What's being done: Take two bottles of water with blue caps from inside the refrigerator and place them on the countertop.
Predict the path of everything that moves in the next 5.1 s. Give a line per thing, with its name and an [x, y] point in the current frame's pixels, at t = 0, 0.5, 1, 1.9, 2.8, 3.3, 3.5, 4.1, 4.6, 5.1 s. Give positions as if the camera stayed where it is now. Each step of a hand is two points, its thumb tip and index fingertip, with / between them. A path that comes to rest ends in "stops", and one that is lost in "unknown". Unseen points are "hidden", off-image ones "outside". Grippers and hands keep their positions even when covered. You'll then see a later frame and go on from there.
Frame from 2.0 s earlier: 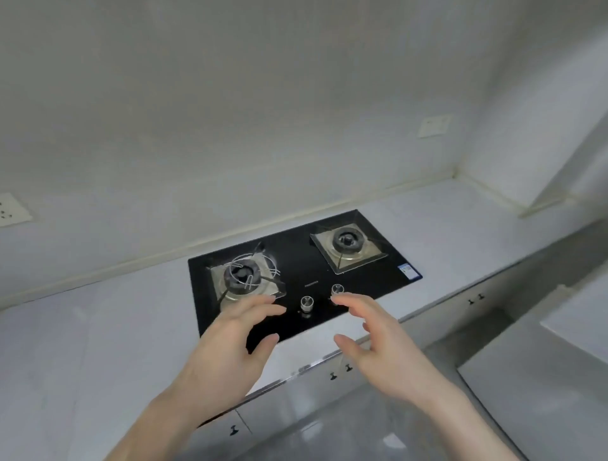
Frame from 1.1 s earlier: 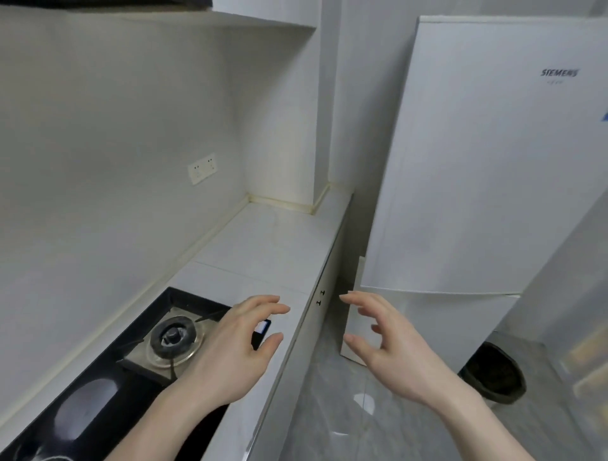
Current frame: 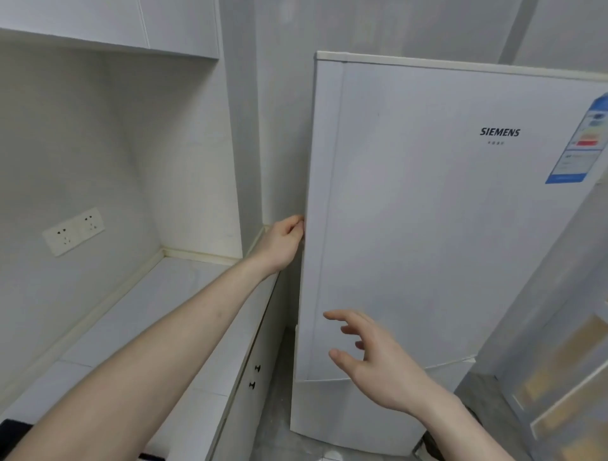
white upper refrigerator door: [432, 233] [426, 228] outside stops
water bottle with light blue cap: hidden hidden [422, 157] [422, 157] [422, 157] [422, 157] [422, 157] [422, 157] [422, 161] [407, 162]
left hand: [304, 221]/[316, 226] [317, 255]/[328, 256] [312, 279]/[322, 278] [331, 283]/[339, 279] [387, 207]/[394, 203] [400, 179]/[403, 163] [412, 166]/[413, 145] [411, 167]/[432, 131] [425, 152]/[438, 123] [414, 160]/[402, 141]
right hand: [331, 346]/[323, 313] [274, 345]/[280, 306] [316, 383]/[367, 331] [402, 360]/[425, 337] [415, 225]/[431, 206] [414, 190]/[438, 179] [418, 190]/[437, 184] [418, 195]/[432, 189] [419, 194]/[435, 185] [417, 190]/[434, 184]

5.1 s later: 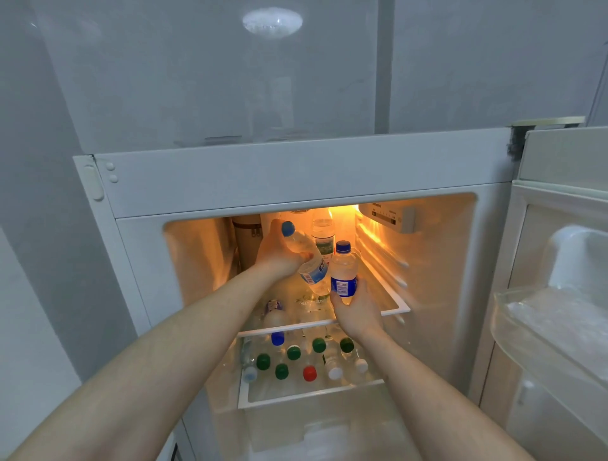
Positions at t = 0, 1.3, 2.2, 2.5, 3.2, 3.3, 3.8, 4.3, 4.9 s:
water bottle with light blue cap: [306, 255] [233, 389] hidden hidden hidden hidden hidden hidden hidden
small water bottle with dark blue cap: [343, 273] [307, 317] hidden hidden hidden hidden hidden hidden hidden
left hand: [313, 252]/[292, 228] [257, 348]/[232, 341] unknown
right hand: [330, 292]/[348, 274] [287, 334]/[309, 308] unknown

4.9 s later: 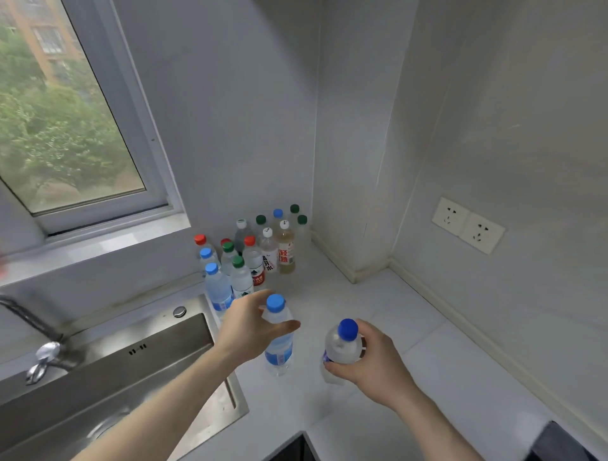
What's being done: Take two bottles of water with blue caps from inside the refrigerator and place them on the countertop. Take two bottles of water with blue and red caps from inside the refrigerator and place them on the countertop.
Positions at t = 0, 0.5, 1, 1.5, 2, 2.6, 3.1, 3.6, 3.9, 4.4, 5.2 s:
water bottle with light blue cap: [278, 335] [274, 295] [272, 287] [266, 279] [263, 274] [264, 270] [258, 269] [258, 269] [258, 269] [258, 269] hidden
small water bottle with dark blue cap: [341, 351] [320, 320] [316, 312] [313, 303] [298, 286] [282, 269] [277, 269] [277, 269] [277, 269] [277, 269] hidden
left hand: [302, 324]/[284, 303] [289, 289]/[278, 277] [282, 274]/[276, 263] [262, 260]/[268, 257] [260, 255]/[265, 253] [254, 256]/[262, 252] [246, 265]/[258, 244] [244, 300]/[253, 279] [283, 314]/[296, 297] [426, 430]/[460, 416] unknown
right hand: [327, 368]/[338, 338] [308, 330]/[319, 314] [304, 321]/[315, 305] [302, 313]/[310, 299] [290, 294]/[299, 283] [276, 275]/[278, 267] [280, 273]/[279, 258] [292, 312]/[292, 290] [332, 334]/[335, 306] outside unknown

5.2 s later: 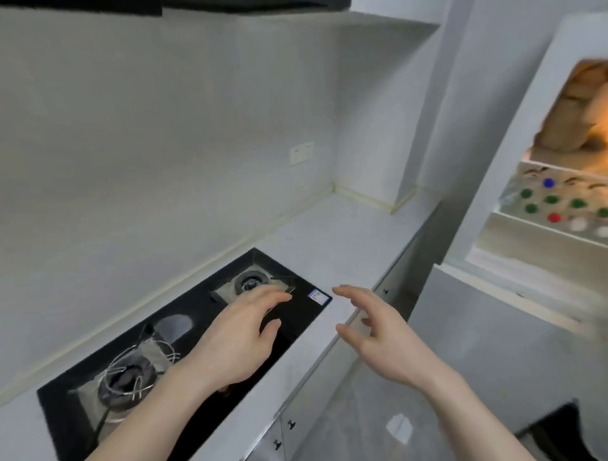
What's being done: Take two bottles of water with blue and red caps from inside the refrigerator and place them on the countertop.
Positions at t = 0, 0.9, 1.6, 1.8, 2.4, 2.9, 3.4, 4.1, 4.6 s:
water bottle with red cap and red label: hidden outside outside outside outside outside outside outside [585, 187]
small water bottle with dark blue cap: [551, 180] [551, 180] [551, 180] [551, 180] [551, 180] [551, 180] [555, 179] [554, 183] [518, 204]
left hand: [272, 318]/[285, 290] [429, 245]/[450, 233] [545, 204]/[563, 193] [549, 198]/[565, 189] [557, 196]/[568, 183] [561, 198]/[575, 178] [557, 195]/[564, 178] [555, 186]/[564, 175] [531, 189]/[531, 189]
right hand: [335, 326]/[327, 291] [515, 266]/[525, 235] outside outside outside outside outside [598, 145]/outside [561, 198]/[583, 184]

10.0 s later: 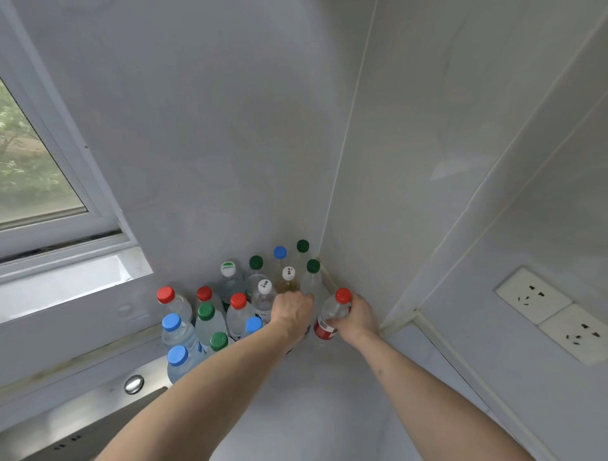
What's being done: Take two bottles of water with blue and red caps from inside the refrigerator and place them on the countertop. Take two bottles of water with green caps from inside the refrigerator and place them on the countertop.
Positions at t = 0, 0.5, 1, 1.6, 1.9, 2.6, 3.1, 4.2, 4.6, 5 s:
water bottle with red cap and red label: [333, 315] [324, 308] [327, 336] hidden hidden hidden hidden hidden hidden hidden
small water bottle with dark blue cap: [302, 326] [297, 320] [300, 353] hidden hidden hidden hidden hidden hidden hidden
left hand: [299, 307]/[304, 299] [292, 316]/[303, 302] [370, 446]/[385, 417] unknown
right hand: [326, 322]/[338, 304] [329, 314]/[343, 287] outside/[446, 441] unknown

